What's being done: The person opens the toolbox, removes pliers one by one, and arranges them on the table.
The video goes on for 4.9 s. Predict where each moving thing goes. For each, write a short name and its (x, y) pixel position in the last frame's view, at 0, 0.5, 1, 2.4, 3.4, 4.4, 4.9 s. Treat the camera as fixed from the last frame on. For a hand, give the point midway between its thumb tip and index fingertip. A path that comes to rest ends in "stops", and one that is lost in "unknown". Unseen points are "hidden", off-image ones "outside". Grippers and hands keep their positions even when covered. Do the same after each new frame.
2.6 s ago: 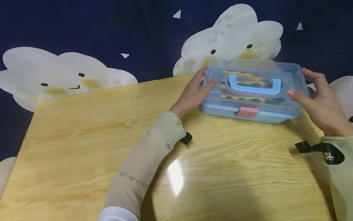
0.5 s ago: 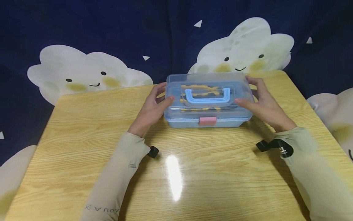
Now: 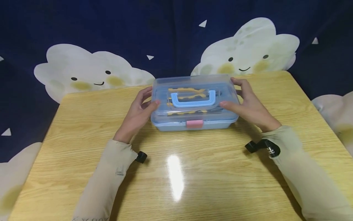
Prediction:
blue plastic toolbox with clear lid: (194, 103) (182, 106) (176, 108) (176, 111) stops
left hand: (158, 94) (145, 99) (139, 102) (141, 100) (141, 102) stops
right hand: (228, 90) (214, 93) (208, 95) (210, 99) (211, 102) (213, 99) (214, 103)

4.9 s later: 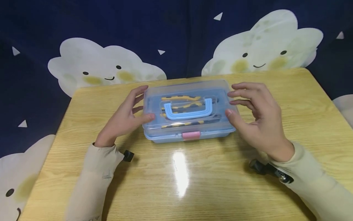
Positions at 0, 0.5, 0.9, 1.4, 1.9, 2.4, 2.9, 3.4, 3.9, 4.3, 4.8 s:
left hand: (153, 100) (151, 111) stops
right hand: (230, 102) (203, 138) (191, 154) (187, 153) (191, 143) (192, 139) (193, 139) stops

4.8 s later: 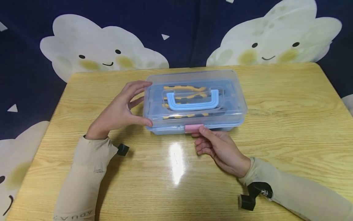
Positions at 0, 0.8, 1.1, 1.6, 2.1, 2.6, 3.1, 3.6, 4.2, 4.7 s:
right hand: (197, 132) (197, 133) (197, 132) (197, 134) (197, 135) (197, 135) (195, 139) (194, 147) (207, 145) (229, 121)

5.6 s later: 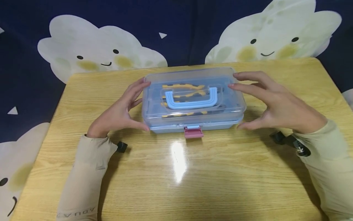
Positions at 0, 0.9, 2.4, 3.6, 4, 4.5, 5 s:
right hand: (235, 107) (236, 108) (237, 109) (239, 108) (239, 107) (243, 109) (247, 108)

